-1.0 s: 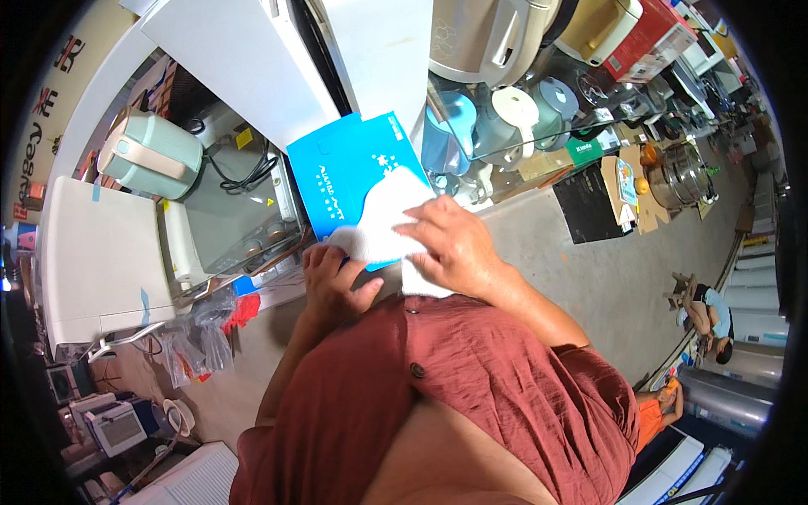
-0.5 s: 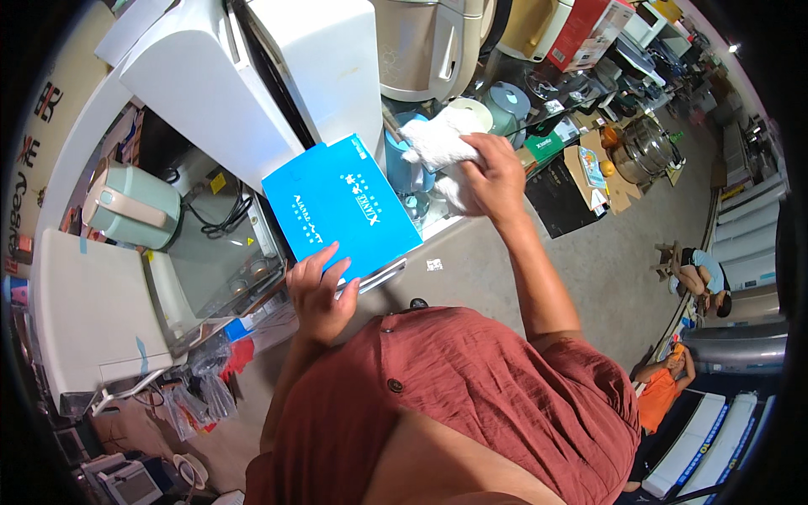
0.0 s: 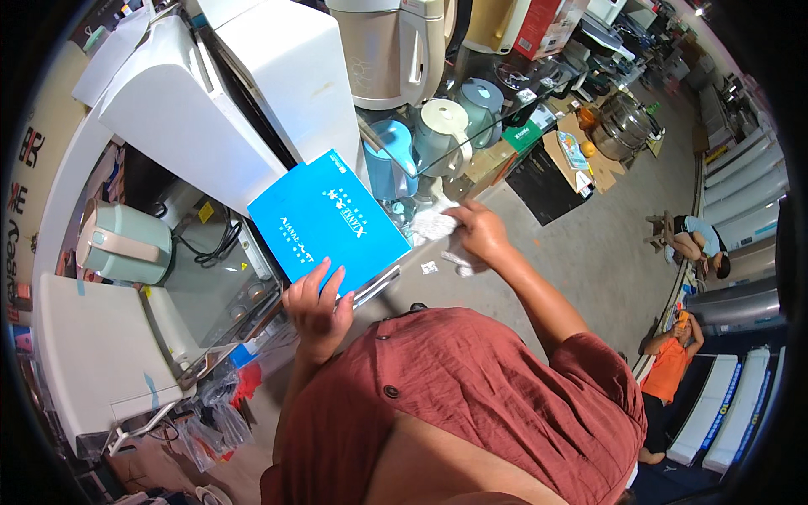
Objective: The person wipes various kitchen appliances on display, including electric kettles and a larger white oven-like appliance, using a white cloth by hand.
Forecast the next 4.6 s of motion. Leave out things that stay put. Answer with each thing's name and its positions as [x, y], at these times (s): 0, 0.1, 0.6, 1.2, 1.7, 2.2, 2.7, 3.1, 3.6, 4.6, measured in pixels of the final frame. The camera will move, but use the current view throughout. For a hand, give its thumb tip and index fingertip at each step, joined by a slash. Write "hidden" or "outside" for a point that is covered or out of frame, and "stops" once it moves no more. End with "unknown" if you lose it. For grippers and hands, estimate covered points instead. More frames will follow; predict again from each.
white cloth: [438, 227] [464, 236] [495, 192] [446, 92] [512, 81] [539, 76] [562, 56] [565, 62] [581, 70] [576, 16]
left hand: [345, 295]/[341, 269] [346, 295]/[341, 269] [343, 303]/[331, 284] [455, 215]/[457, 206] [475, 161]/[471, 162] [470, 112]/[457, 105] [458, 121]/[439, 115] [456, 119]/[437, 114] [493, 106]/[486, 97] [540, 101]/[532, 87]
right hand: [460, 227]/[448, 211] [474, 236]/[469, 218] [502, 193]/[500, 175] [448, 114]/[438, 94] [510, 97]/[504, 86] [553, 94]/[546, 83] [557, 64]/[553, 57] [564, 65]/[563, 58] [583, 80]/[581, 71] [577, 15]/[576, 14]

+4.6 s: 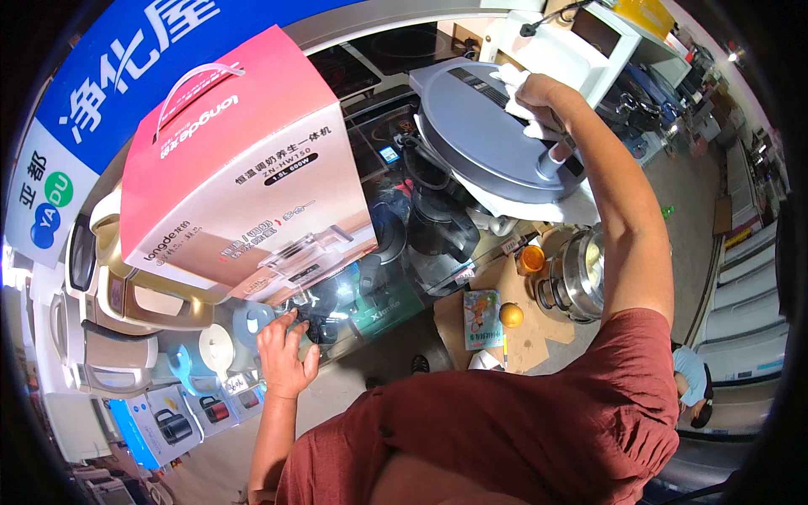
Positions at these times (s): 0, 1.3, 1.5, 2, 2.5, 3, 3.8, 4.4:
white cloth: [520, 96] [440, 113] [448, 146] [575, 141] [551, 179] [352, 334] [215, 409] [206, 382]
left hand: [315, 347]/[304, 326] [314, 346]/[302, 325] [308, 343]/[299, 324] [307, 342]/[298, 321] [325, 354]/[315, 335] [331, 475]/[330, 477] [324, 492]/[325, 491] outside
right hand: [520, 93]/[524, 90] [456, 111]/[424, 91] [463, 143]/[455, 126] [591, 137]/[592, 114] [567, 181]/[570, 151] [381, 338]/[346, 323] [233, 406]/[201, 403] [219, 392]/[203, 380]

